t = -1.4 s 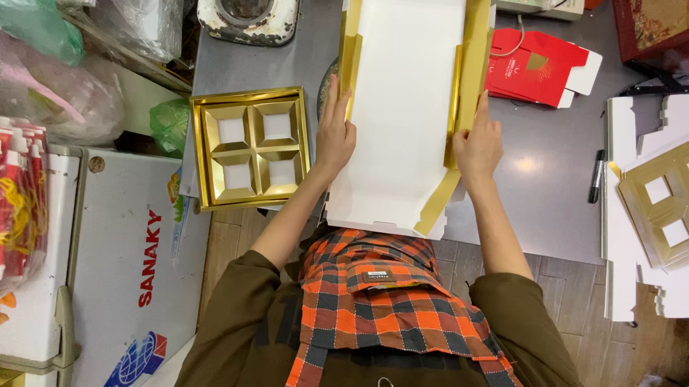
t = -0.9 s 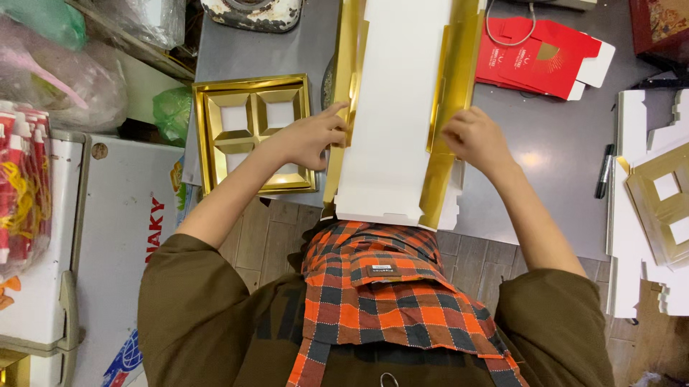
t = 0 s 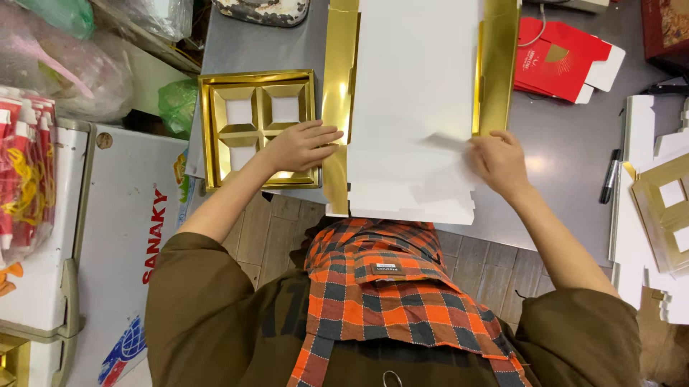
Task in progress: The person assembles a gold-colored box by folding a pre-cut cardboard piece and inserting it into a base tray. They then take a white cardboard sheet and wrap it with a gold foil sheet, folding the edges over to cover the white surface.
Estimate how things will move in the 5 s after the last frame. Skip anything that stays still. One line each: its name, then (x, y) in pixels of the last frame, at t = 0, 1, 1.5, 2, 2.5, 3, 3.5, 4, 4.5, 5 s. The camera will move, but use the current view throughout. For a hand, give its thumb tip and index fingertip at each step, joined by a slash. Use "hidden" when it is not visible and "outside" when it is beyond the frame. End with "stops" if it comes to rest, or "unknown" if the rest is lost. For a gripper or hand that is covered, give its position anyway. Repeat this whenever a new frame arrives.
gold and white cardboard box blank: (416, 86) (410, 79) (413, 81) (411, 81) (409, 85) (412, 80) (408, 84) (420, 81) (420, 78) (412, 68)
left hand: (327, 158)/(336, 148) (370, 137)/(391, 120) (396, 142)/(397, 113) (390, 135)/(403, 125) (393, 146)/(390, 147) (364, 157)/(360, 149) (348, 162)/(346, 162) (344, 141)/(349, 136) (338, 147)/(340, 139) (372, 155)/(381, 130)
right hand: (471, 150)/(473, 143) (427, 128)/(432, 127) (428, 135)/(433, 135) (424, 145)/(418, 131) (424, 153)/(416, 140) (416, 152)/(420, 150) (418, 151)/(421, 149) (496, 176)/(505, 163) (463, 170)/(479, 166) (484, 142)/(514, 121)

